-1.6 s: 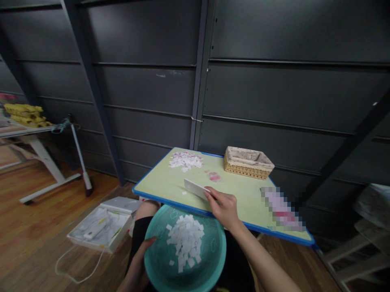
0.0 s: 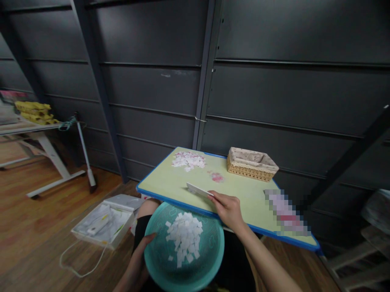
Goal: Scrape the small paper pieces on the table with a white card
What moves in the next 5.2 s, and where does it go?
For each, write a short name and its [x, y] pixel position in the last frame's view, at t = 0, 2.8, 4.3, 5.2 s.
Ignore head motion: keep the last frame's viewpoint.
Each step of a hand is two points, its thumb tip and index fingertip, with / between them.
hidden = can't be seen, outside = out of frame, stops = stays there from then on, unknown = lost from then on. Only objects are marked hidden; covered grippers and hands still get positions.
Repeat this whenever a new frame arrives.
white card: [199, 191] [202, 168] [200, 168] [204, 172]
small white paper pieces: [188, 167] [189, 172] [187, 177] [186, 181]
left hand: [159, 235]/[165, 231] [157, 243]/[162, 238] stops
right hand: [211, 199]/[206, 195] [209, 163]/[207, 163] [208, 163]/[207, 161] [210, 164]/[208, 164]

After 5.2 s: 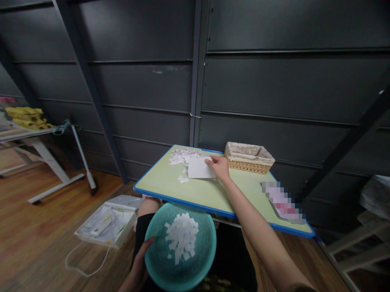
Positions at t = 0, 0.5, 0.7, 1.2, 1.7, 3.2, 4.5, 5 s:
white card: [200, 168] [206, 169] [207, 171] [205, 175] [203, 176] [202, 172] [196, 177] [204, 174]
small white paper pieces: [183, 178] [183, 178] [183, 178] [183, 178] [183, 178] [185, 179] [182, 192] [186, 184]
left hand: [158, 240]/[162, 233] [158, 240]/[163, 233] [159, 240]/[163, 233] [158, 235]/[164, 231] [157, 233]/[162, 231] stops
right hand: [206, 160]/[205, 160] [210, 161]/[208, 161] [213, 161]/[212, 161] [209, 165]/[208, 166] [206, 167]/[205, 168] [206, 165]/[205, 164] [201, 169]/[200, 169] [208, 165]/[208, 165]

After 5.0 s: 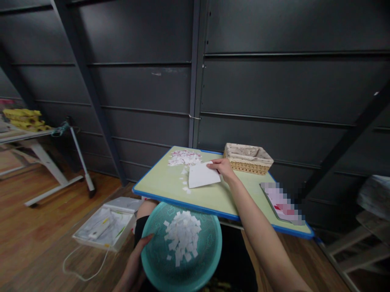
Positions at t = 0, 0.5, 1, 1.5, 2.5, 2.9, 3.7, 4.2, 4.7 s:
white card: [203, 175] [209, 176] [209, 173] [206, 175] [198, 185] [198, 179] [195, 184] [198, 173] [198, 176]
small white paper pieces: [186, 187] [186, 187] [186, 187] [186, 187] [185, 203] [184, 194] [182, 210] [182, 179] [182, 201]
right hand: [208, 167]/[207, 166] [212, 166]/[210, 167] [213, 164]/[211, 164] [210, 166]/[209, 166] [202, 172]/[201, 174] [202, 169]/[203, 171] [200, 172]/[199, 173] [204, 166]/[202, 165] [203, 168]/[202, 167]

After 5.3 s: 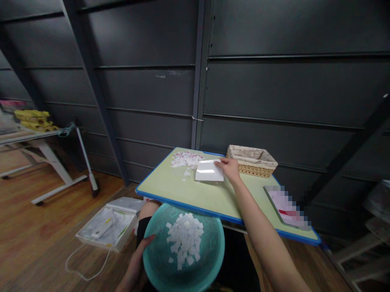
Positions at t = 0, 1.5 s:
small white paper pieces: [186, 175] [192, 192]
right hand: [215, 163]/[214, 163] [211, 169]/[211, 171]

